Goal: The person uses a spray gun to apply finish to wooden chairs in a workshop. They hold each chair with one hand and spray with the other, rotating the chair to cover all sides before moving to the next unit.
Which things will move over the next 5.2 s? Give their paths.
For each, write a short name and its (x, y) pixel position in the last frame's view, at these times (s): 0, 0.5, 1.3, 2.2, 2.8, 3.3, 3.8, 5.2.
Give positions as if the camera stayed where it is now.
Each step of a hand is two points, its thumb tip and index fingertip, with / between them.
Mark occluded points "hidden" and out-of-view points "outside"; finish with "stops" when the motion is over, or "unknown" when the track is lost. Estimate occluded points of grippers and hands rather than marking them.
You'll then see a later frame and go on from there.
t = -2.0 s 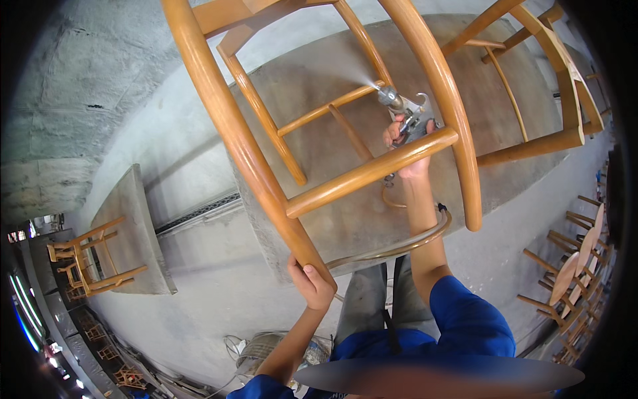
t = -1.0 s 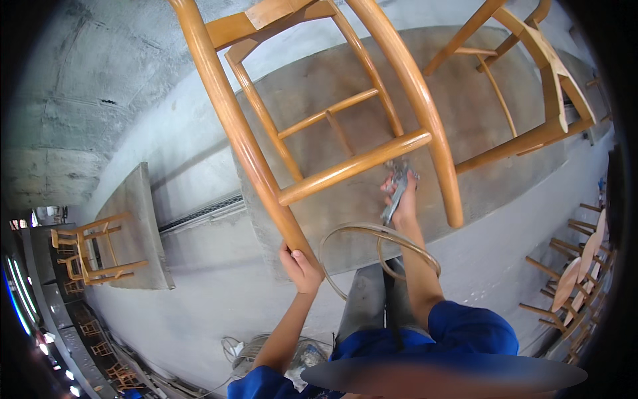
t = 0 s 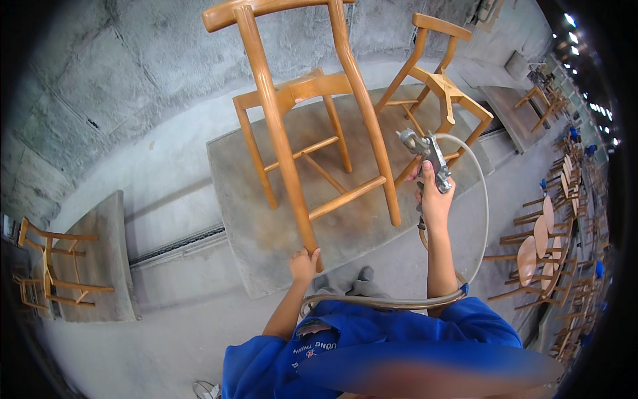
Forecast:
wooden chair frame: (304, 110) (310, 113) (345, 131) (345, 131) (345, 131) (345, 131) (345, 131) (371, 136)
metal spray gun: (429, 155) (479, 123) (542, 123) (412, 210) (405, 221) (397, 223) (432, 200) (426, 256)
translucent spray hose: (399, 302) (415, 289) (468, 293) (436, 276) (412, 291) (402, 297) (409, 302) (462, 292)
left hand: (319, 251)/(307, 252) (316, 253)/(309, 267) (352, 248)/(354, 248) (352, 310)/(337, 313) (356, 305)/(345, 306) (356, 305)/(347, 307) (331, 301)/(325, 303) (364, 157)/(324, 90)
right hand: (425, 159)/(416, 158) (477, 132)/(467, 124) (561, 72)/(527, 90) (406, 216)/(416, 214) (410, 207)/(401, 221) (410, 215)/(391, 226) (439, 192)/(424, 200) (422, 257)/(414, 262)

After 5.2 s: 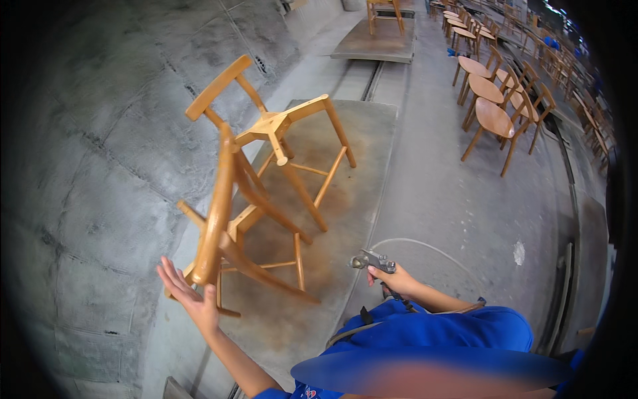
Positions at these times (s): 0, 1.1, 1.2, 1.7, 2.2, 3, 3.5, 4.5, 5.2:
wooden chair frame: (244, 229) (224, 267) (224, 267) (224, 267) (224, 267) (224, 267) (224, 267) (224, 267) (229, 310)
metal spray gun: (374, 262) (353, 210) (342, 227) (342, 262) (374, 298) (291, 294) (277, 358) (324, 330) (335, 335)
translucent spray hose: (439, 254) (388, 343) (386, 346) (378, 359) (356, 369) (353, 384) (351, 382) (328, 396) (341, 389)
left hand: (211, 287)/(166, 264) (344, 364)/(355, 362) (339, 369)/(356, 366) (308, 389)/(329, 387) outside outside outside (243, 359)/(239, 351) (248, 368)/(237, 354)
right hand: (369, 269)/(368, 276) (363, 211)/(343, 222) (353, 237)/(338, 237) (341, 252)/(337, 265) (368, 291)/(370, 298) (289, 304)/(299, 297) (280, 365)/(281, 354) (320, 336)/(326, 342) (333, 338)/(342, 347)

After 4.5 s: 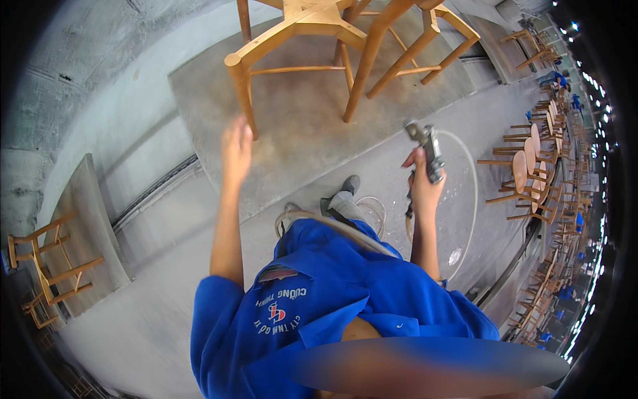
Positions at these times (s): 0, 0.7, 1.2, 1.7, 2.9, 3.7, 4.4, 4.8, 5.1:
wooden chair frame: (314, 25) (309, 54) (341, 54) (355, 7) (302, 26) (275, 50) stops
metal spray gun: (427, 148) (391, 166) (413, 149) (454, 141) (415, 138) (393, 129) (311, 181) (288, 192) (338, 192)
translucent spray hose: (349, 231) (355, 232) (383, 210) (410, 190) (407, 218) (422, 218) (331, 271) (332, 277) (322, 297)
left hand: (248, 130)/(242, 119) (269, 138)/(264, 113) (385, 157)/(383, 141) (369, 3)/outside (244, 58)/(216, 56) (348, 218)/(347, 225) (279, 284)/(271, 266) (249, 260)/(256, 241) (281, 264)/(281, 239)
right hand: (416, 151)/(409, 161) (390, 168)/(384, 184) (427, 146)/(406, 155) (473, 139)/(445, 138) (418, 135)/(408, 149) (417, 121)/(383, 141) (304, 182)/(309, 192) (290, 203)/(292, 182) (328, 204)/(335, 191)

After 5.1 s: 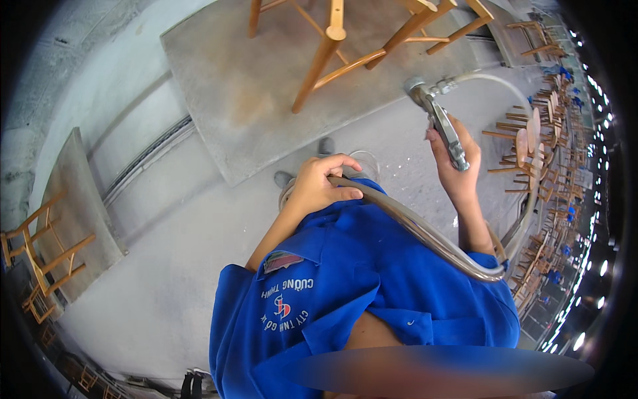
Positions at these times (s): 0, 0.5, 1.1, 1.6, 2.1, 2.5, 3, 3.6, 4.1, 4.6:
metal spray gun: (439, 118) (469, 68) (372, 39) (378, 49) (413, 72) (387, 66) (349, 66) (375, 52) (379, 63) (412, 45)
translucent spray hose: (414, 224) (420, 182) (383, 141) (413, 140) (428, 155) (416, 140) (388, 132) (395, 129) (397, 126) (427, 151)
left hand: (359, 195)/(355, 170) (375, 170)/(362, 150) (345, 149)/(327, 138) (376, 142)/(357, 125) (389, 144)/(374, 125) (391, 140)/(376, 124) (384, 123)/(366, 117) (393, 121)/(375, 119) (392, 112)/(380, 109) (368, 123)/(364, 112)
right hand: (430, 127)/(434, 117) (464, 66)/(456, 74) (367, 30)/(362, 39) (372, 51)/(373, 61) (406, 74)/(406, 86) (392, 59)/(379, 68) (352, 56)/(343, 66) (389, 49)/(373, 48) (392, 60)/(374, 59) (403, 46)/(403, 51)

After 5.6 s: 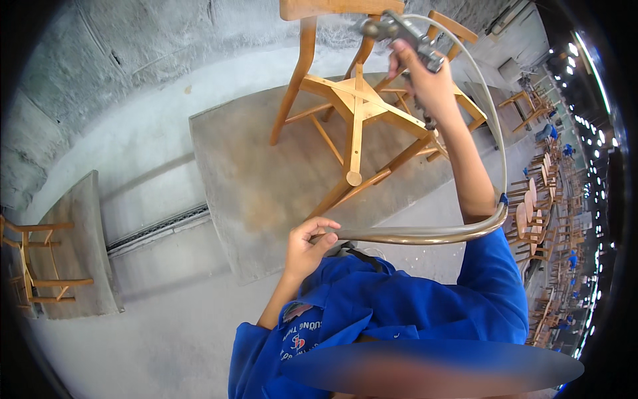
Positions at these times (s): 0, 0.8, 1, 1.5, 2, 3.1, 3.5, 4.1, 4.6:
wooden chair frame: (444, 100) (444, 100) (444, 100) (444, 100) (444, 100) (434, 84) (448, 93) (454, 93) (453, 93)
metal spray gun: (404, 38) (469, 10) (443, 9) (501, 115) (463, 235) (483, 190) (482, 176) (516, 141) (504, 120)
translucent spray hose: (419, 235) (471, 184) (473, 199) (462, 241) (449, 251) (460, 195) (462, 187) (500, 171) (502, 161)
left hand: (337, 231)/(337, 223) (374, 200)/(377, 199) (381, 208)/(381, 204) (408, 222)/(405, 214) (464, 230)/(459, 218) (434, 125)/(422, 123) (466, 150)/(460, 150) (491, 144)/(485, 142) (456, 191)/(454, 198)
right hand: (396, 46)/(392, 60) outside outside (497, 111)/(491, 123) (478, 227)/(460, 231) (490, 184)/(479, 190) (488, 168)/(479, 176) (527, 142)/(512, 139) (516, 129)/(498, 116)

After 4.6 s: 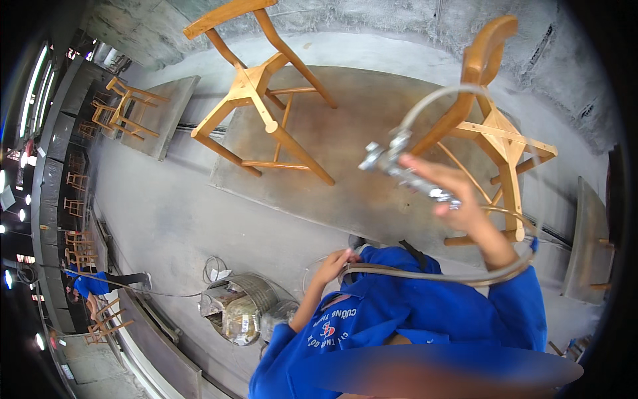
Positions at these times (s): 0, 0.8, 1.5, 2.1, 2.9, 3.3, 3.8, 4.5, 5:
wooden chair frame: (496, 142) (496, 142) (496, 142) (496, 142) (455, 129) (459, 141) (471, 142) (442, 124) (444, 122)
metal spray gun: (404, 172) (372, 68) (326, 72) (376, 172) (463, 304) (517, 267) (532, 203) (517, 275) (473, 306)
translucent spray hose: (434, 277) (334, 220) (317, 218) (368, 257) (395, 291) (444, 296) (477, 282) (432, 319) (388, 318)
left hand: (351, 250)/(356, 260) (243, 241)/(261, 251) (239, 260)/(258, 270) (292, 245)/(295, 253) (386, 44)/(400, 55) (379, 76)/(395, 85) (371, 48)/(406, 37) outside outside
right hand: (435, 217)/(412, 161) (396, 63)/(367, 61) (343, 57)/(323, 67) (387, 157)/(374, 169) (468, 303)/(459, 298) (528, 272)/(514, 262) (546, 202)/(528, 197) (532, 280)/(518, 267) (487, 313)/(474, 299)

